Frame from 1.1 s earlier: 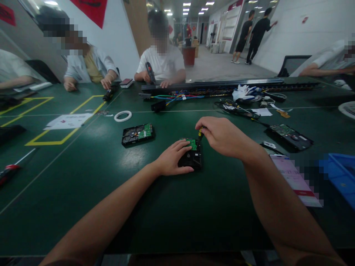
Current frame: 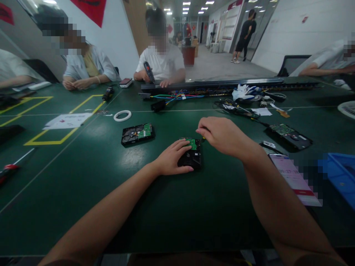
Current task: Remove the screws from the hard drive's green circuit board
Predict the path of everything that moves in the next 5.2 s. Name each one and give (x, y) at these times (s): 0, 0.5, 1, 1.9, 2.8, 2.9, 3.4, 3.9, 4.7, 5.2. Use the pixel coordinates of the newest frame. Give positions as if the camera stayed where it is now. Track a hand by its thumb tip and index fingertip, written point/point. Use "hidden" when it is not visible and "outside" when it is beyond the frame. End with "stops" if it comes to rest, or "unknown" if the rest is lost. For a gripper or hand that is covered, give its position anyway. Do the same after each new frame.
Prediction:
right hand: (198, 130)/(199, 133) (200, 133)/(205, 134) (200, 139)/(196, 135) (199, 136)/(203, 133) (202, 140)/(195, 140) (202, 141)/(195, 141) (203, 139)/(199, 140) (201, 139)/(198, 136) (202, 138)/(196, 136) (204, 136)/(196, 132)

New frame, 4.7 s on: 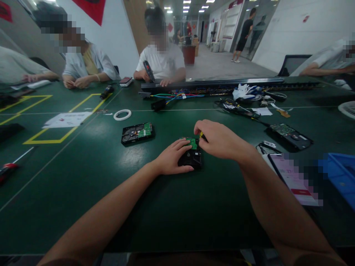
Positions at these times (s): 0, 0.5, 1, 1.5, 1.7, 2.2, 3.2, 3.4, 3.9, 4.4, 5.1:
small yellow and black screwdriver: (202, 135) (203, 133) (204, 132) (203, 136) (202, 133) (202, 132) (200, 130) (199, 129) (199, 129) stops
right hand: (203, 137)/(197, 136) (205, 135)/(197, 131) (199, 134)/(201, 128) (204, 138)/(196, 138) (203, 136)/(197, 132) (200, 135)/(197, 132) (198, 135)/(196, 130) (193, 130)/(192, 131) (194, 134)/(199, 127) (198, 130)/(198, 124) (199, 127)/(203, 126)

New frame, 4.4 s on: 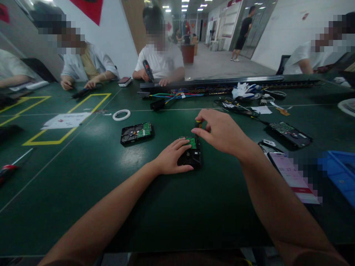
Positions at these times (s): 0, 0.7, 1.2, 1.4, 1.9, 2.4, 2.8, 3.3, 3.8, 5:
right hand: (197, 129)/(197, 124) (198, 126)/(202, 126) (202, 127)/(200, 126) (202, 125)/(200, 126) (199, 127)/(202, 126) (199, 127)/(204, 125) (204, 127)/(200, 125) (202, 125)/(199, 125) stops

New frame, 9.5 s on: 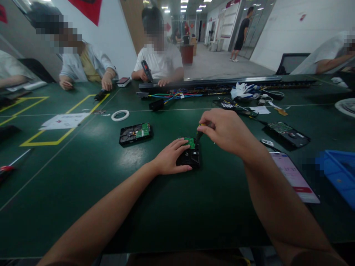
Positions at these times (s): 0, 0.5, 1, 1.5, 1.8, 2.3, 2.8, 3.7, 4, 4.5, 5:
right hand: (201, 128)/(202, 128) (200, 127)/(199, 128) (203, 129)/(198, 124) (204, 128)/(198, 125) (200, 124)/(198, 126) (201, 124)/(198, 126) (200, 124)/(198, 126) (200, 125)/(198, 126) (204, 127)/(197, 125) (195, 128)/(204, 129) (200, 128)/(190, 127)

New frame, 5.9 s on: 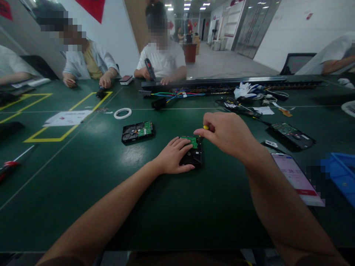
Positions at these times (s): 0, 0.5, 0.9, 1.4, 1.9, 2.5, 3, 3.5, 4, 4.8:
right hand: (198, 131)/(205, 130) (196, 132)/(192, 134) (204, 129)/(199, 127) (204, 128)/(198, 129) (205, 128)/(198, 132) (207, 127)/(199, 129) (203, 129)/(195, 125) (201, 130)/(198, 132) (204, 128)/(198, 126) (204, 129)/(202, 126)

